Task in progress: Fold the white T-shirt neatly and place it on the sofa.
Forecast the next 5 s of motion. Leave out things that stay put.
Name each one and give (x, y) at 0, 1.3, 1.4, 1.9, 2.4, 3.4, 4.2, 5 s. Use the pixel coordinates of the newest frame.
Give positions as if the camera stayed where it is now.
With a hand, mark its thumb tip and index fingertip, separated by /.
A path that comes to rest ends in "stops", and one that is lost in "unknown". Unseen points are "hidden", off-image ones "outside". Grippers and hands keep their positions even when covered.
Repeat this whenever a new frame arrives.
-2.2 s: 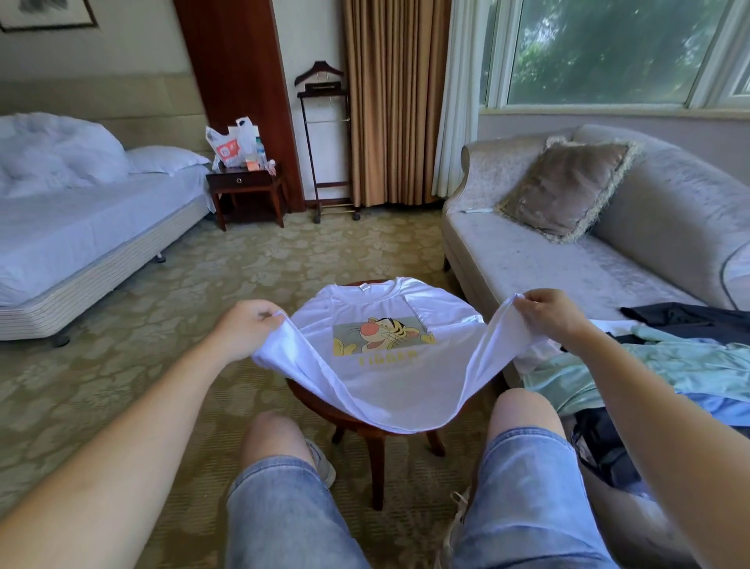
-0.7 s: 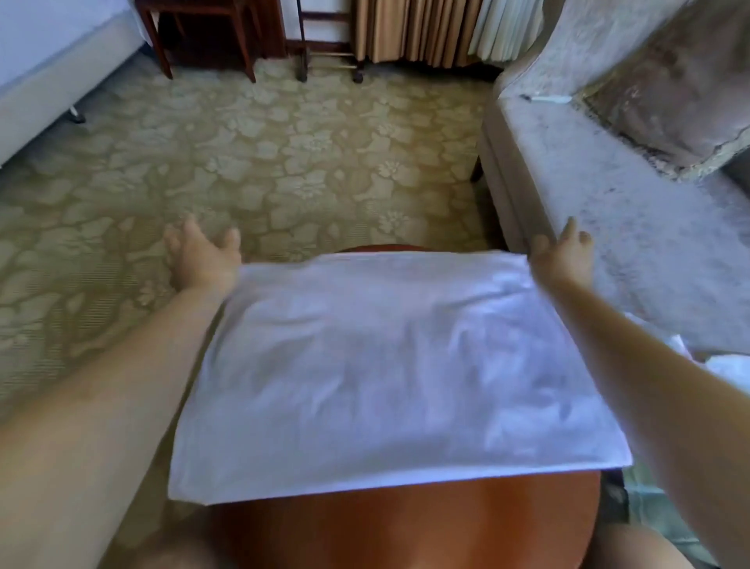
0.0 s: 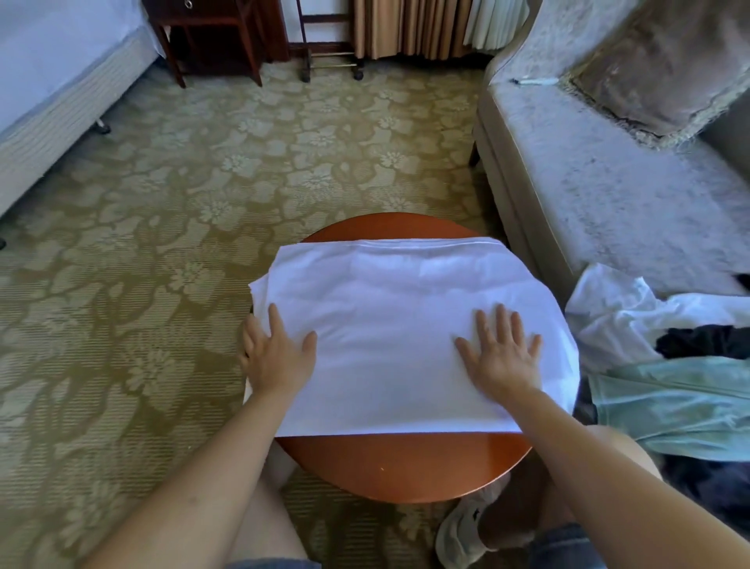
white T-shirt with cartoon print: (404, 334) (396, 329) (418, 332) (412, 316) (391, 310) (411, 316) (412, 338) (401, 336)
left hand: (312, 330)/(268, 305) (349, 269)/(338, 232) (417, 284)/(409, 247) (397, 334)/(373, 298) (389, 347)/(364, 315) (403, 355)/(386, 312) (338, 322)/(289, 294) (325, 320)/(327, 302)
right hand: (460, 337)/(481, 307) (486, 316)/(490, 310) (501, 319)/(497, 320) (472, 330)/(483, 310) (453, 320)/(469, 290) (457, 284)/(474, 260) (476, 325)/(528, 302) (484, 329)/(473, 304)

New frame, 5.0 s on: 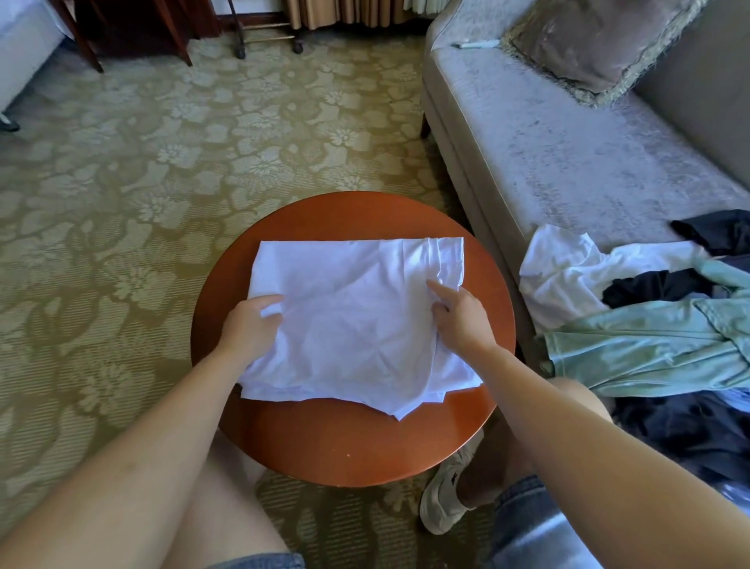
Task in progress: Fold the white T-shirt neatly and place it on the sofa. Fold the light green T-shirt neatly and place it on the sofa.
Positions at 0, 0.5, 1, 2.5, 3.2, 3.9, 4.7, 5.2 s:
white T-shirt with cartoon print: (357, 319) (438, 330) outside outside outside outside hidden hidden
light green T-shirt: (656, 344) (656, 344) (656, 344) (656, 344) outside outside (390, 380) (370, 334)
left hand: (277, 313)/(278, 294) (350, 279)/(333, 231) outside (669, 365)/(657, 325) (678, 347)/(673, 292) outside/(718, 223) (262, 211)/(285, 193) (265, 294)/(257, 288)
right hand: (440, 302)/(428, 278) (570, 305)/(555, 274) outside outside outside unknown

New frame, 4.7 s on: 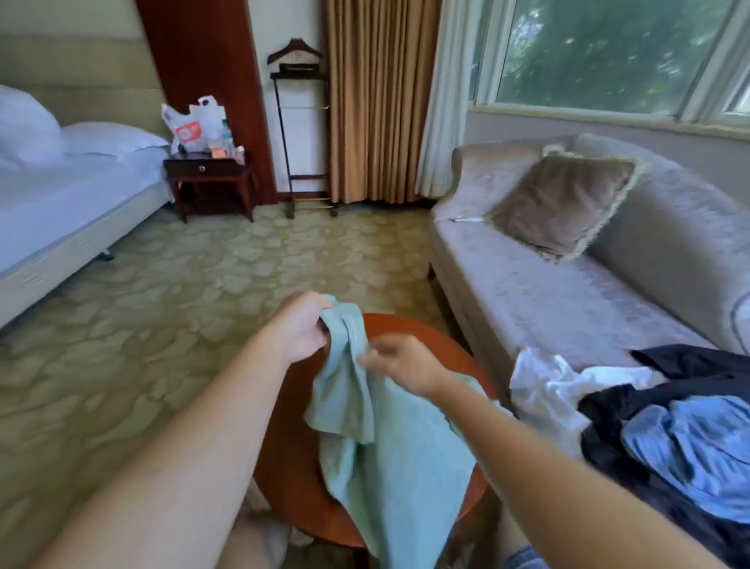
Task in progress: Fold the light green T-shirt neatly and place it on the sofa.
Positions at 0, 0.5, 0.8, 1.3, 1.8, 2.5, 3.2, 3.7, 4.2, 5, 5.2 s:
light green T-shirt: (398, 446) (373, 413) (367, 409) (388, 398) (396, 401) (403, 410) (427, 358) (395, 361) (399, 364) (335, 379) (347, 351)
left hand: (330, 313)/(342, 305) (311, 375)/(305, 372) (315, 408)/(303, 374) (280, 372)/(277, 365) (306, 403)/(306, 379) (298, 417)/(290, 395) (210, 225)/(193, 196) outside (185, 113)/(190, 109) (295, 449)/(281, 459) (308, 383)/(307, 386)
right hand: (358, 363)/(367, 370) (359, 454)/(368, 424) (369, 443)/(378, 413) (418, 439)/(424, 428) (443, 436)/(448, 418) (449, 511)/(443, 504) (546, 189)/(525, 196) outside (574, 72)/(559, 95) (321, 330)/(330, 313) (354, 398)/(374, 380)

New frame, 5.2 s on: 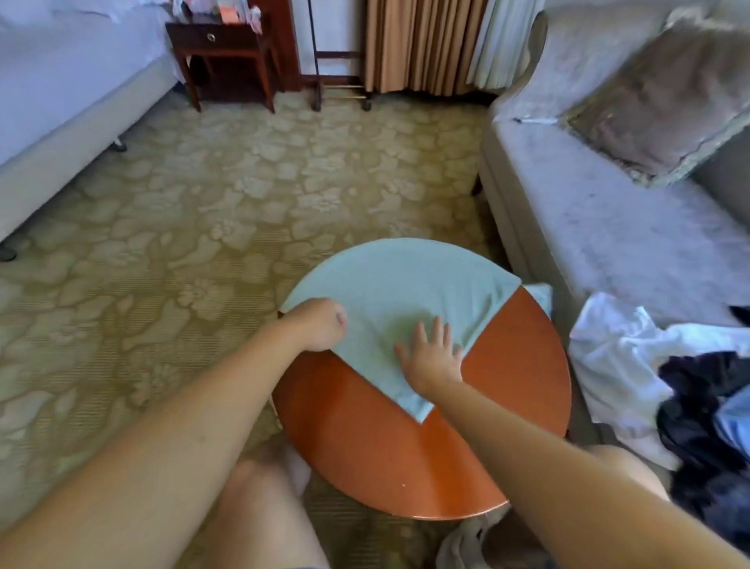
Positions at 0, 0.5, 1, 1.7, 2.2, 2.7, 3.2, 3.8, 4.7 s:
light green T-shirt: (398, 299) (403, 297) (403, 372) (406, 375) (421, 376) (427, 385) (435, 376) (440, 379) (420, 371)
left hand: (343, 326)/(342, 327) (373, 332)/(355, 300) (423, 483)/(383, 420) (375, 367)/(357, 328) (405, 399)/(379, 360) (404, 387)/(374, 366) (315, 306)/(276, 285) (289, 320)/(277, 305) (358, 321)/(327, 301)
right hand: (397, 344)/(418, 324) (409, 378)/(426, 343) (480, 498)/(487, 427) (414, 356)/(433, 323) (448, 400)/(462, 358) (449, 378)/(470, 345) (405, 326)/(419, 296) (421, 337)/(435, 304) (426, 342)/(441, 314)

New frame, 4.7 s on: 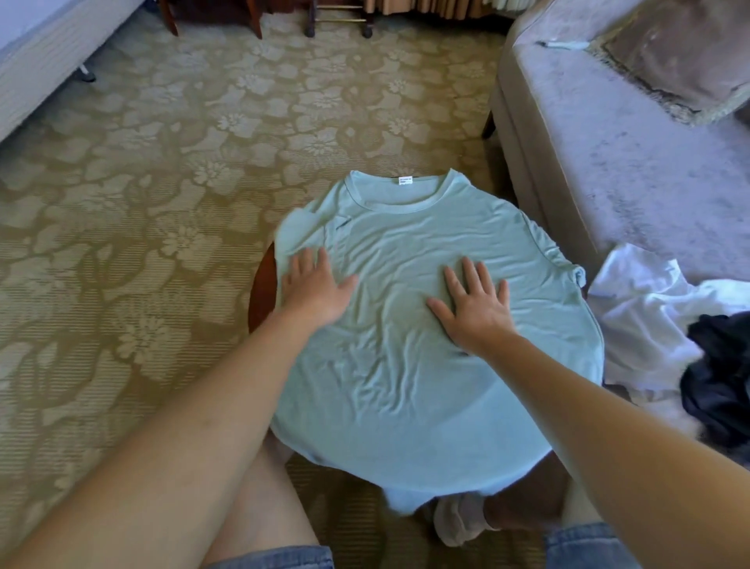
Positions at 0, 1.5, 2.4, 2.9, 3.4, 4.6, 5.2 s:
light green T-shirt: (422, 328) (405, 333) (396, 332) (415, 327) (418, 347) (429, 295) (508, 412)
left hand: (352, 271)/(317, 248) (469, 302)/(448, 268) (343, 293)/(306, 264) (348, 258)/(322, 231) (267, 358)/(231, 310) (289, 335)/(274, 301) (343, 354)/(353, 342)
right hand: (430, 296)/(448, 265) (573, 296)/(606, 281) (463, 302)/(485, 272) (494, 278)/(519, 253) (589, 386)/(624, 354) (596, 357)/(599, 336) (682, 428)/(670, 427)

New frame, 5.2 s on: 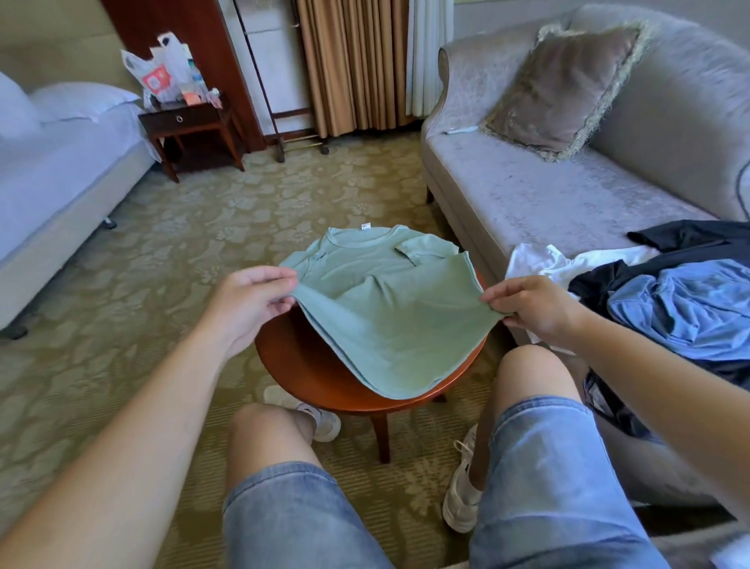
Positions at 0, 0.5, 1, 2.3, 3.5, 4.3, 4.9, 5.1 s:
light green T-shirt: (387, 305) (394, 316) (391, 351) (379, 306) (348, 302) (386, 295) stops
left hand: (295, 285)/(298, 277) (297, 296)/(305, 288) (278, 342)/(278, 360) (306, 250)/(284, 245) (266, 300)/(262, 286) (413, 241)/(378, 214) (388, 324)/(360, 297) (386, 325)/(356, 292)
right hand: (491, 303)/(479, 300) (515, 324)/(506, 322) (518, 367)/(509, 377) (438, 240)/(459, 224) (383, 306)/(390, 283) (435, 269)/(424, 286) (401, 294)/(390, 287) (383, 274)/(399, 258)

